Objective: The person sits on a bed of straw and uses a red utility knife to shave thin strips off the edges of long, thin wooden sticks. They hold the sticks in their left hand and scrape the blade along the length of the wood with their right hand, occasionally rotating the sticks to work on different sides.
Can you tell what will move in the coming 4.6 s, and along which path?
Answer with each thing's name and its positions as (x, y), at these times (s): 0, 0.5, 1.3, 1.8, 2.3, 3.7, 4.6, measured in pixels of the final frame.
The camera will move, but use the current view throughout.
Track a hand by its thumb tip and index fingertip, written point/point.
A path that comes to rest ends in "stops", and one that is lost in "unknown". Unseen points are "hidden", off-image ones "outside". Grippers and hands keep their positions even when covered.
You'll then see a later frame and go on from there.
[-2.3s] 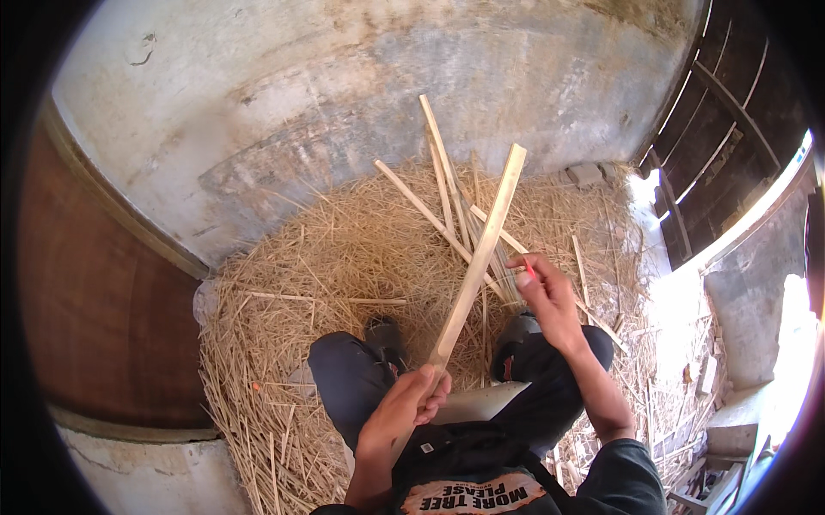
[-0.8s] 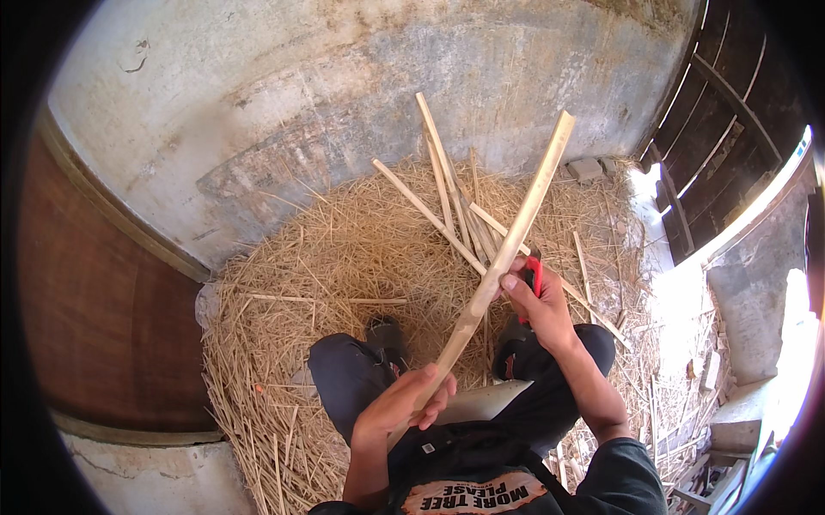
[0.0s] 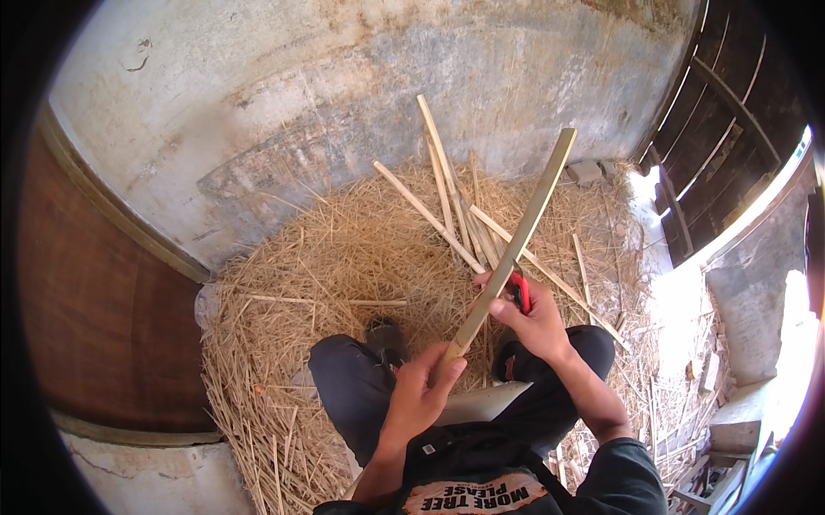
long flat bamboo stick: (498, 281) (495, 269) (478, 269) (480, 283) (476, 271) stops
red utility knife: (520, 290) (491, 337) (477, 336) (529, 290) (475, 342) (488, 336) (471, 340)
left hand: (459, 360)/(461, 347) (455, 363)/(456, 353) (443, 358)/(439, 356) (439, 375)/(439, 378) (444, 361)/(437, 358) (438, 365)/(446, 377) (438, 365)/(443, 377)
right hand: (489, 298)/(485, 283) (482, 349)/(487, 327) (477, 340)/(479, 321) (520, 298)/(521, 283) (469, 352)/(473, 333) (481, 345)/(485, 329) (471, 348)/(473, 327)

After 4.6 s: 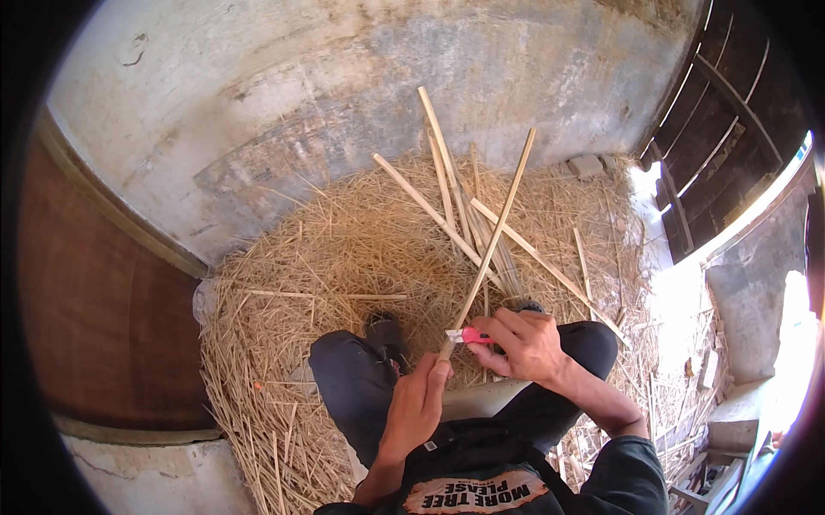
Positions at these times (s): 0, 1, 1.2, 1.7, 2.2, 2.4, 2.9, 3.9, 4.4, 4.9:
long flat bamboo stick: (483, 268) (494, 310) (488, 332) (475, 269) (481, 268) (480, 273) (490, 334) (472, 267) (480, 284) (465, 304)
red utility knife: (474, 336) (563, 221) (593, 192) (493, 320) (473, 332) (485, 313) (578, 187) (468, 338) (524, 262) (544, 234)
left hand: (441, 362)/(445, 374) (439, 399)/(442, 409) (433, 409)/(436, 419) (430, 362)/(438, 377) (441, 361)/(438, 372) (440, 367)/(436, 378) (436, 414)/(434, 420) (444, 360)/(436, 359) (444, 375)/(436, 379) (417, 373)/(441, 402)
right hand: (474, 345)/(476, 323) (556, 221)/(558, 215) (589, 196)/(589, 197) (488, 328)/(489, 309) (470, 343)/(475, 322) (482, 323)/(484, 306) (575, 187)/(574, 190) (467, 349)/(468, 326) (518, 266)/(521, 254) (527, 239)/(519, 234)

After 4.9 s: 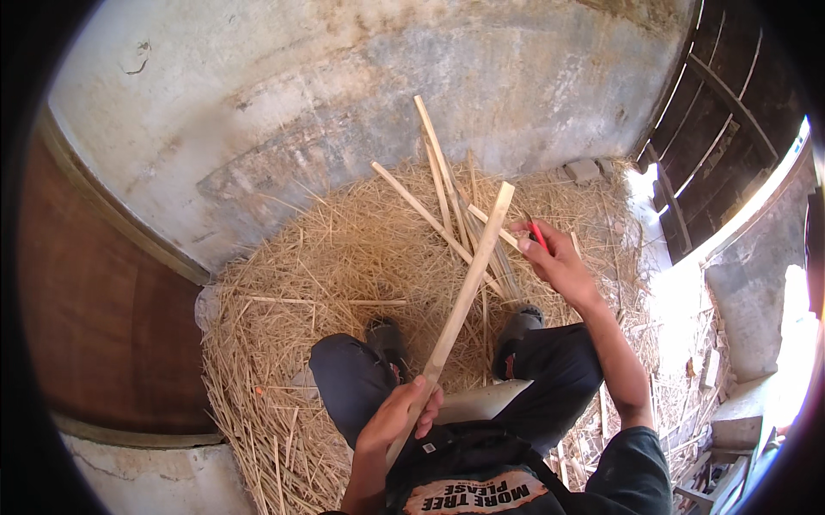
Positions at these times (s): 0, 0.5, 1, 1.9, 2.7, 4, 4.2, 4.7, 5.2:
long flat bamboo stick: (462, 306) (468, 334) (475, 334) (465, 319) (483, 282) (459, 237) (456, 238) (457, 241) (454, 249)
red utility knife: (538, 236) (531, 242) (536, 239) (516, 234) (544, 213) (459, 297) (456, 295) (458, 292) (462, 283)
left hand: (416, 374)/(439, 403) (405, 353)/(392, 333) (349, 356)/(354, 355) (341, 302)/(333, 301) (481, 308)/(486, 320) (434, 329)/(442, 328) (432, 327)/(438, 327) (430, 330)/(435, 332) (431, 334)/(435, 338)
right hand: (520, 241)/(514, 237) (510, 234)/(497, 244) (511, 236)/(503, 247) (488, 233)/(488, 249) (519, 199)/(511, 204) (458, 308)/(462, 288) (458, 307)/(462, 286) (458, 304)/(462, 284) (461, 292)/(464, 275)

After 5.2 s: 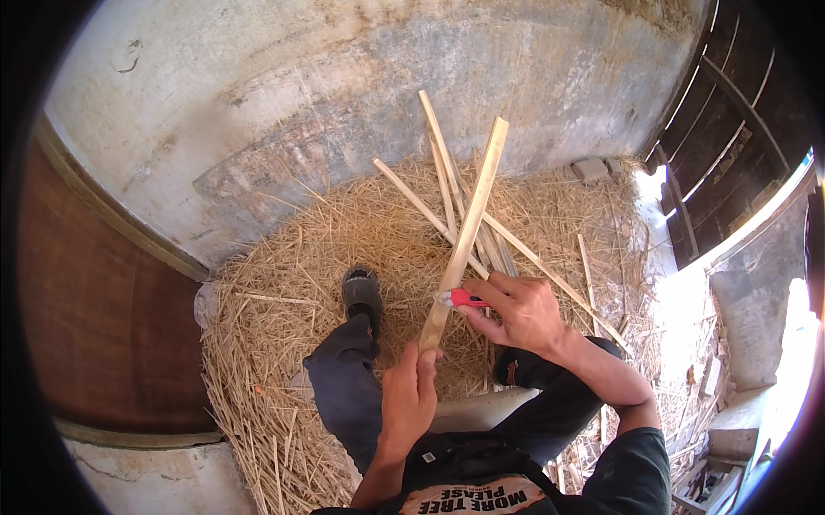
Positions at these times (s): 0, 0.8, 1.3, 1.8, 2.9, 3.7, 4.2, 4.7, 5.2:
long flat bamboo stick: (458, 261) (453, 279) (455, 259) (461, 265) (453, 313) (426, 331) (446, 281) (447, 258) (449, 259)
red utility knife: (465, 299) (503, 256) (455, 316) (472, 290) (506, 224) (556, 218) (527, 217) (455, 330) (446, 334)
left hand: (431, 351)/(435, 353) (422, 370)/(432, 370) (427, 355)/(434, 354) (430, 362)/(437, 362) (420, 396)/(421, 399) (396, 412)/(402, 415) (399, 375)/(419, 373) (403, 360)/(427, 374) (407, 359)/(430, 375)
right hand: (464, 309)/(467, 291) (497, 260)/(497, 247) (454, 325)/(458, 308) (468, 300)/(472, 284) (502, 230)/(506, 220) (542, 221)/(549, 219) (522, 219)/(526, 218) (450, 339)/(452, 318) (443, 344)/(446, 320)

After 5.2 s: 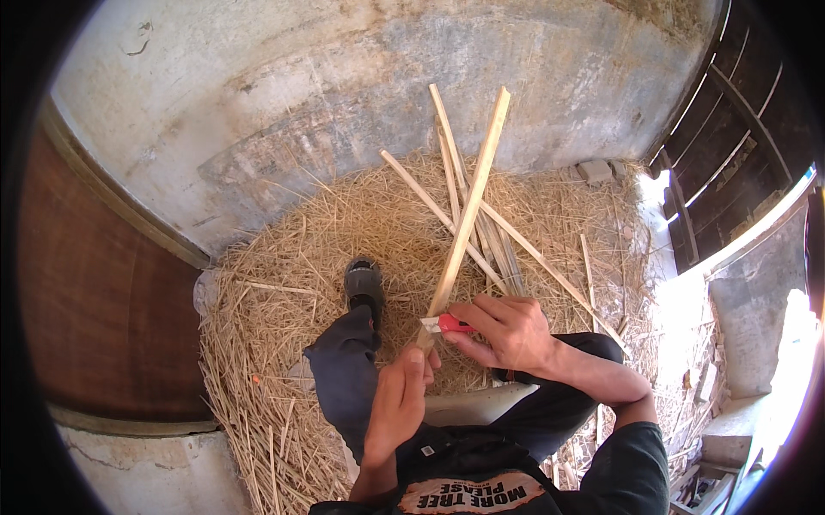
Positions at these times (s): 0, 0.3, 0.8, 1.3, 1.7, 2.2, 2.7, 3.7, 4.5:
long flat bamboo stick: (458, 250) (457, 249) (458, 250) (466, 268) (465, 309) (459, 274) (458, 248) (459, 262) (452, 312)
red utility knife: (454, 324) (454, 320) (456, 314) (502, 247) (534, 204) (495, 267) (457, 322) (475, 283) (517, 211)
left hand: (413, 349)/(435, 366) (413, 349)/(433, 367) (411, 351)/(431, 369) (415, 365)/(434, 384) (415, 392)/(426, 410) (413, 364)/(426, 381) (417, 347)/(431, 361) (416, 365)/(428, 378) (414, 397)/(420, 408)
right hand: (450, 335)/(453, 310) (450, 330)/(456, 308) (454, 325)/(460, 304) (489, 254)/(496, 241) (528, 203)/(530, 199) (486, 272)/(487, 258) (452, 333)/(457, 313) (473, 294)/(478, 275) (509, 212)/(514, 201)

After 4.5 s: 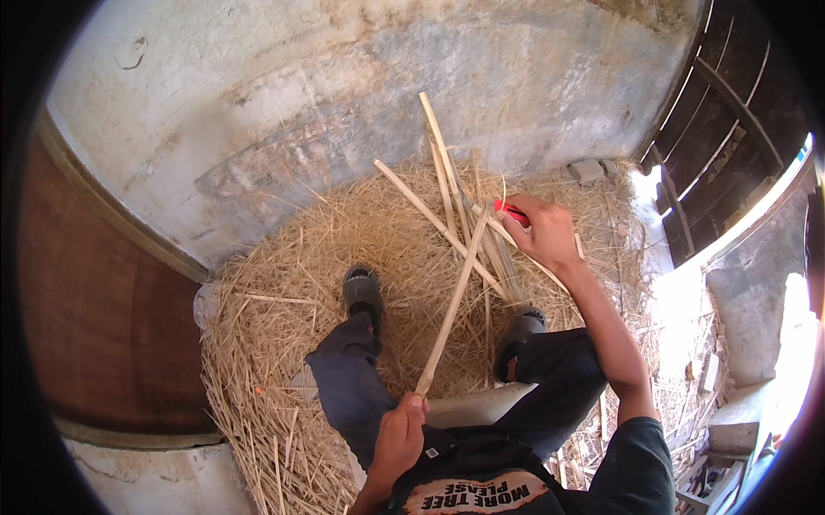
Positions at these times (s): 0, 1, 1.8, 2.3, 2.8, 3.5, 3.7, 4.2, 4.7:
long flat bamboo stick: (451, 314) (447, 275) (454, 252) (455, 258) (447, 260) (448, 257) (449, 256) (447, 255) (459, 287)
red utility knife: (511, 212) (524, 220) (454, 330) (476, 287) (488, 287) (450, 331) (450, 329) (449, 323) (509, 225)
left hand: (416, 399)/(423, 410) (410, 368)/(415, 375) (417, 355)/(428, 368) (420, 362)/(431, 374) (414, 361)/(421, 369) (422, 357)/(422, 359) (422, 357)/(422, 359) (419, 354)/(420, 360) (425, 379)/(424, 385)
right hand: (503, 214)/(507, 203) (523, 226)/(517, 222) (449, 341)/(448, 316) (468, 296)/(472, 279) (478, 294)/(479, 277) (446, 340)/(449, 318) (446, 339)/(448, 316) (446, 333)/(446, 310) (500, 229)/(505, 219)

